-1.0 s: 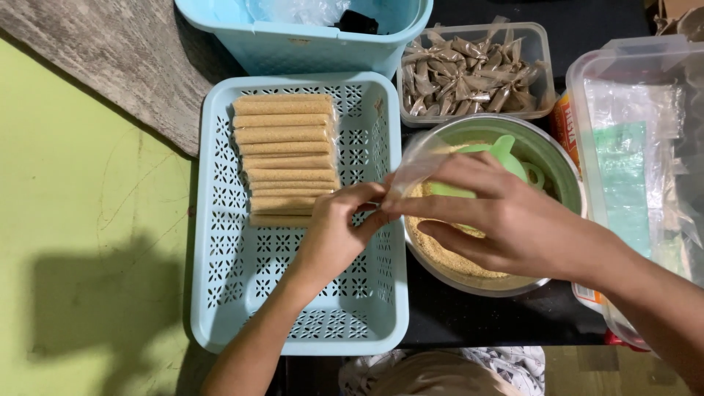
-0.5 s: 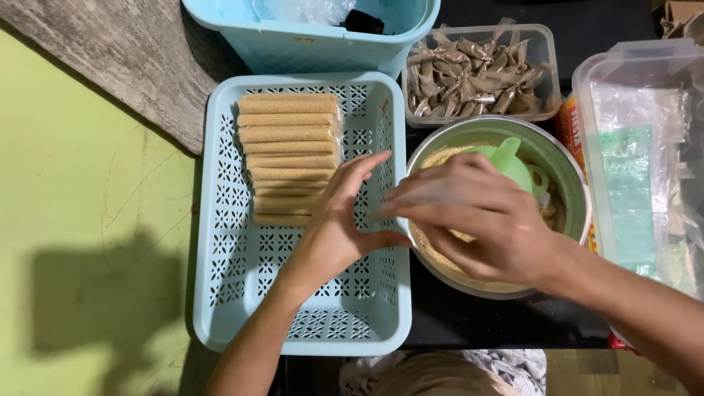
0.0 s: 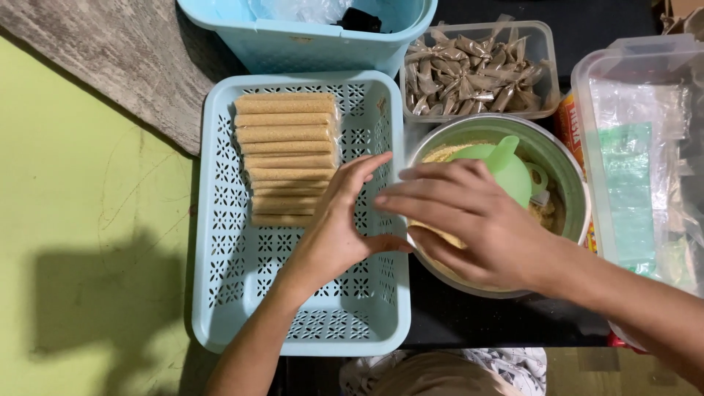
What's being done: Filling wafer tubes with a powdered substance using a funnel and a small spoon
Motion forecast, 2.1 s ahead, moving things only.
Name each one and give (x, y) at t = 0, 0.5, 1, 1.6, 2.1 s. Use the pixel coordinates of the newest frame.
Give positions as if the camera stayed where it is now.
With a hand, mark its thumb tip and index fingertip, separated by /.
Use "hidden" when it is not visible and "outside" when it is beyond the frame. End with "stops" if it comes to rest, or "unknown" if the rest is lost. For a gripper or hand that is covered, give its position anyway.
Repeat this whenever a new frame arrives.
wafer tube in clear plastic sleeve: (405, 176) (409, 190) (412, 148) (403, 146) (384, 160)
left hand: (411, 251)/(387, 155) (407, 244)/(389, 160) (389, 213)/(397, 186) (379, 212)/(392, 187) (398, 224)/(375, 146)
right hand: (414, 230)/(392, 205) (416, 249)/(386, 216) (427, 224)/(395, 202) (430, 207)/(404, 190) (416, 212)/(382, 196)

